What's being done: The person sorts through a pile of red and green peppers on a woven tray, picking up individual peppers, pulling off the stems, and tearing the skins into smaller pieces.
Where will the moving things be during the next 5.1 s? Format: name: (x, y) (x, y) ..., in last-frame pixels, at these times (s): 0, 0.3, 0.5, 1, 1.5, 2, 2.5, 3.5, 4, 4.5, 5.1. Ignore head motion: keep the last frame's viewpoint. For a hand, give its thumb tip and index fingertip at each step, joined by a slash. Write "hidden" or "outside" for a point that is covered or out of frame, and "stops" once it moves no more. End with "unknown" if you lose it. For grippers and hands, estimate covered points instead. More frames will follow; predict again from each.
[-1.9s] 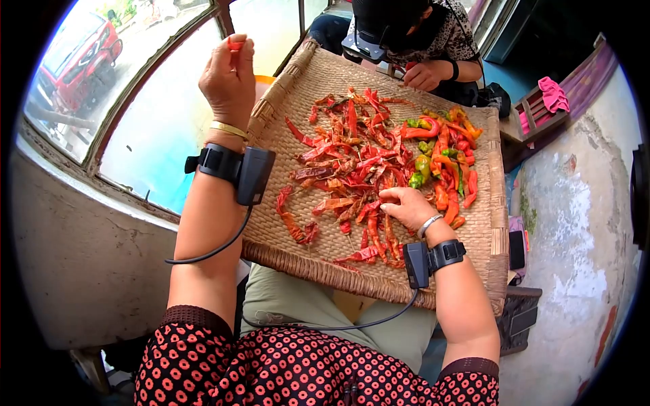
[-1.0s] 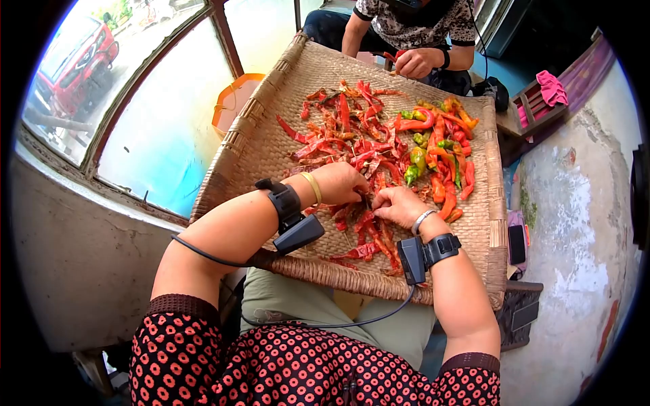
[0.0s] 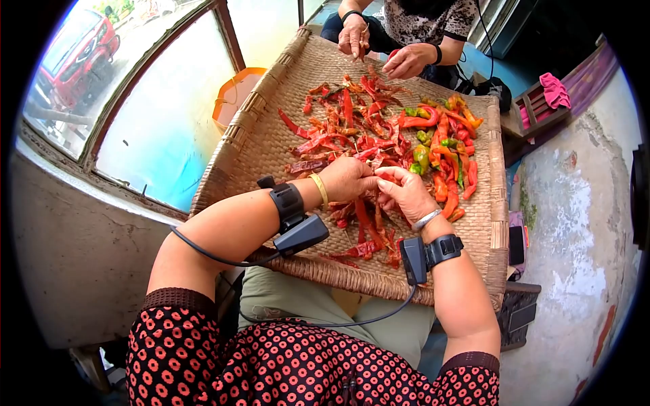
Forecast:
curved bright red pepper: (376, 181) (383, 173) (387, 170) (391, 165) (236, 48) hidden hidden hidden hidden hidden hidden
long orange dried pepper: hidden hidden hidden hidden (354, 180) (366, 191) (371, 190) (384, 185) (396, 156) (360, 75) hidden
left hand: (380, 179)/(368, 184) (385, 184)/(380, 183) (385, 180)/(380, 180) (380, 183)/(381, 177) (251, 55)/(240, 58) (353, 189)/(364, 181) (354, 172)/(362, 166) (374, 148)/(371, 142) (386, 165)/(381, 177) (349, 102)/(348, 94) (351, 168)/(353, 162)
right hand: (381, 176)/(375, 171) (387, 172)/(381, 169) (392, 168)/(386, 165) (403, 162)/(395, 158) (397, 160)/(388, 159) (378, 196)/(376, 193) (376, 219)/(372, 215) (395, 168)/(388, 159) (405, 160)/(398, 145) (375, 219)/(368, 212) (381, 216)/(381, 208)

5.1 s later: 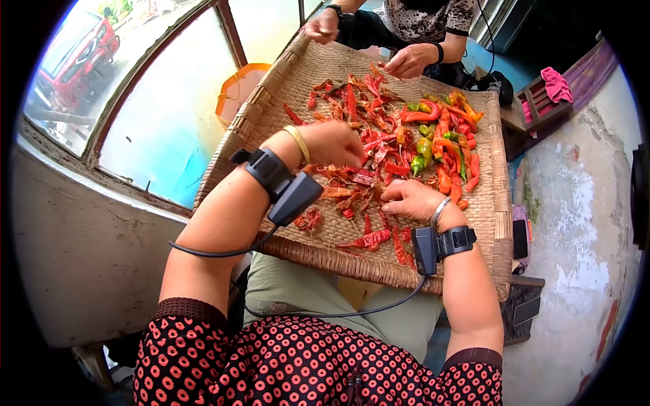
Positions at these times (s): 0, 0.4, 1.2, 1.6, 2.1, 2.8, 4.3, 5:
wrinkled red dried pepper: (373, 239) (383, 237) (378, 234) (391, 188) hidden hidden hidden hidden
left hand: (355, 160)/(357, 154) (370, 248)/(376, 248) (361, 248)/(371, 251) (381, 199)/(392, 189) (364, 231)/(366, 226) (362, 220)/(366, 214) (394, 178)/(393, 181) (286, 68)/(290, 69)
right hand: (385, 208)/(385, 200) (407, 202)/(417, 212) (393, 243)/(406, 258) (399, 172)/(393, 176) (396, 229)/(397, 235) (401, 233)/(405, 235) (397, 159)/(396, 162) (383, 199)/(382, 187)

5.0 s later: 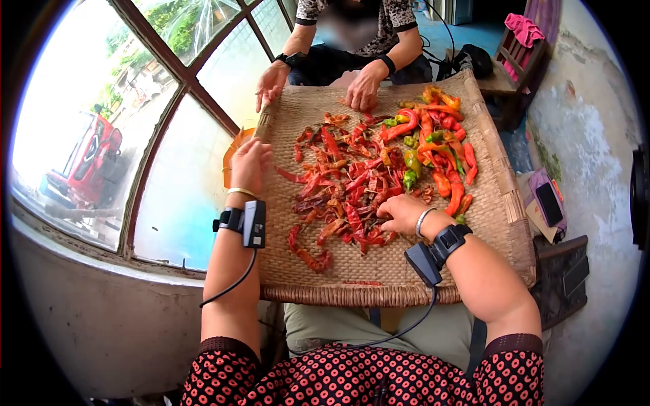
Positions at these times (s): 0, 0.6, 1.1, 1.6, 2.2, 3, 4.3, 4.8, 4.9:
thin red dried pepper: hidden hidden hidden hidden hidden (353, 202) (353, 198) (345, 185) (335, 184)
left hand: (257, 138)/(263, 136) (356, 216)/(360, 198) (348, 219)/(352, 206) (356, 225)/(355, 210) (363, 228)/(364, 220) (349, 197)/(352, 199) (347, 209)/(358, 200) (339, 186)/(332, 192) (336, 186)/(330, 191)
right hand: (383, 224)/(380, 212) (396, 210)/(396, 206) (389, 214)/(394, 211) (390, 219)/(393, 218) (378, 238)/(380, 241) (353, 201)/(356, 204) (354, 162)/(350, 168) (365, 187)/(366, 175) (372, 202)/(369, 184)

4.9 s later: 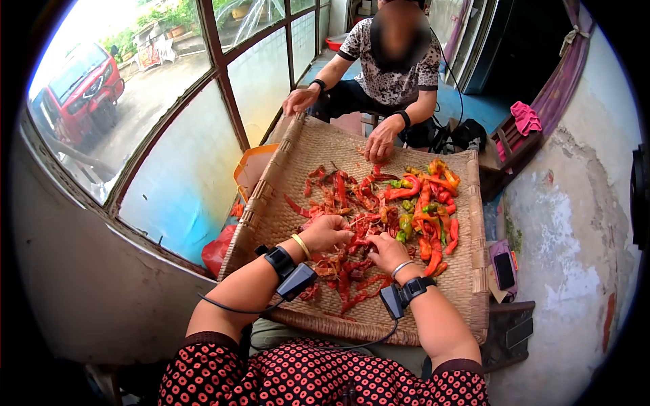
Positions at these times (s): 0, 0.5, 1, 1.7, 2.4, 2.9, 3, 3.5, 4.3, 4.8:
thin red dried pepper: (351, 229) (260, 162) hidden hidden hidden hidden hidden hidden hidden hidden
pale red dried pepper: hidden hidden (361, 241) (334, 184) hidden hidden hidden hidden hidden hidden
left hand: (352, 231)/(346, 233) (268, 158)/(266, 154) (363, 250)/(368, 233) (331, 188)/(335, 192) (333, 233)/(333, 229) (343, 267)/(353, 254) (345, 249)/(351, 231) (346, 263)/(354, 254) (346, 245)/(354, 231) (355, 233)/(353, 226)
right hand: (372, 248)/(372, 233) (370, 252)/(371, 239) (365, 231)/(360, 230) (360, 239)/(358, 236) (353, 266)/(352, 257) (385, 237)/(387, 231) (386, 236)/(388, 231) (380, 254)/(385, 241) (370, 240)/(377, 238) (371, 227)/(368, 227)

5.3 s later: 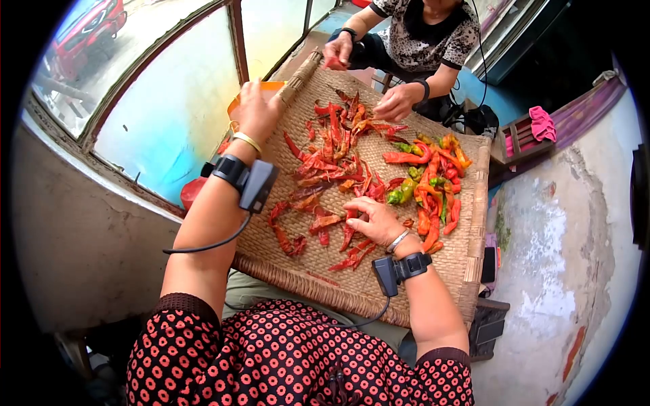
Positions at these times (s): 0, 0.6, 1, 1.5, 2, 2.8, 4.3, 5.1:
orange-red dried pepper: (325, 221) (338, 225) (347, 185) hidden hidden hidden hidden hidden
left hand: (273, 93)/(256, 76) (334, 234)/(326, 220) (341, 188)/(333, 185) (275, 96)/(268, 80) (359, 213)/(361, 204) (333, 202)/(344, 184) (336, 212)/(332, 210) (365, 199)/(366, 194)
right hand: (350, 218)/(348, 202) (355, 226)/(353, 214) (370, 213)/(376, 212) (368, 212)/(374, 210) (368, 203)/(367, 204) (367, 223)/(371, 215) (376, 219)/(375, 218) (361, 202)/(359, 200)

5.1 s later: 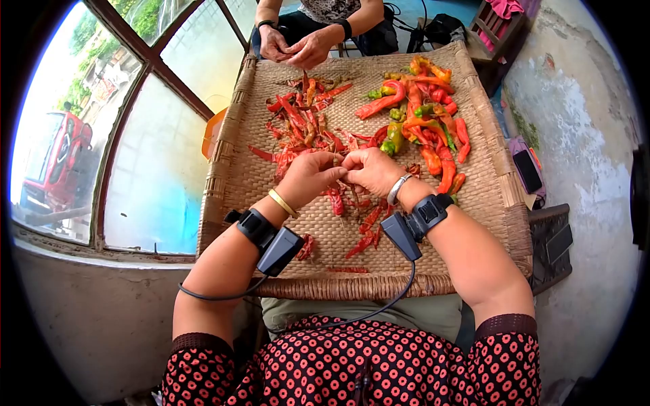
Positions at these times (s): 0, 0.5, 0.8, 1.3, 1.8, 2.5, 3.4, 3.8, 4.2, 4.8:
small orange dried pepper: (338, 162) (182, 93) hidden hidden hidden hidden hidden hidden hidden hidden
pale orange dried pepper: hidden hidden hidden (322, 158) (325, 161) (315, 134) hidden hidden hidden hidden
broad red dried pepper: (337, 203) (337, 203) (337, 203) (337, 203) (337, 203) (337, 203) (338, 208) (325, 144) (235, 107) hidden
left hand: (344, 168)/(344, 162) (171, 89)/(169, 81) (190, 111)/(176, 106) (317, 169)/(313, 155) (318, 170)/(315, 160) (307, 157)/(302, 152) (327, 195)/(337, 187) (308, 161)/(309, 151) (225, 109)/(225, 103) (288, 157)/(288, 148)
right hand: (342, 173)/(342, 171) (358, 176)/(358, 175) stops

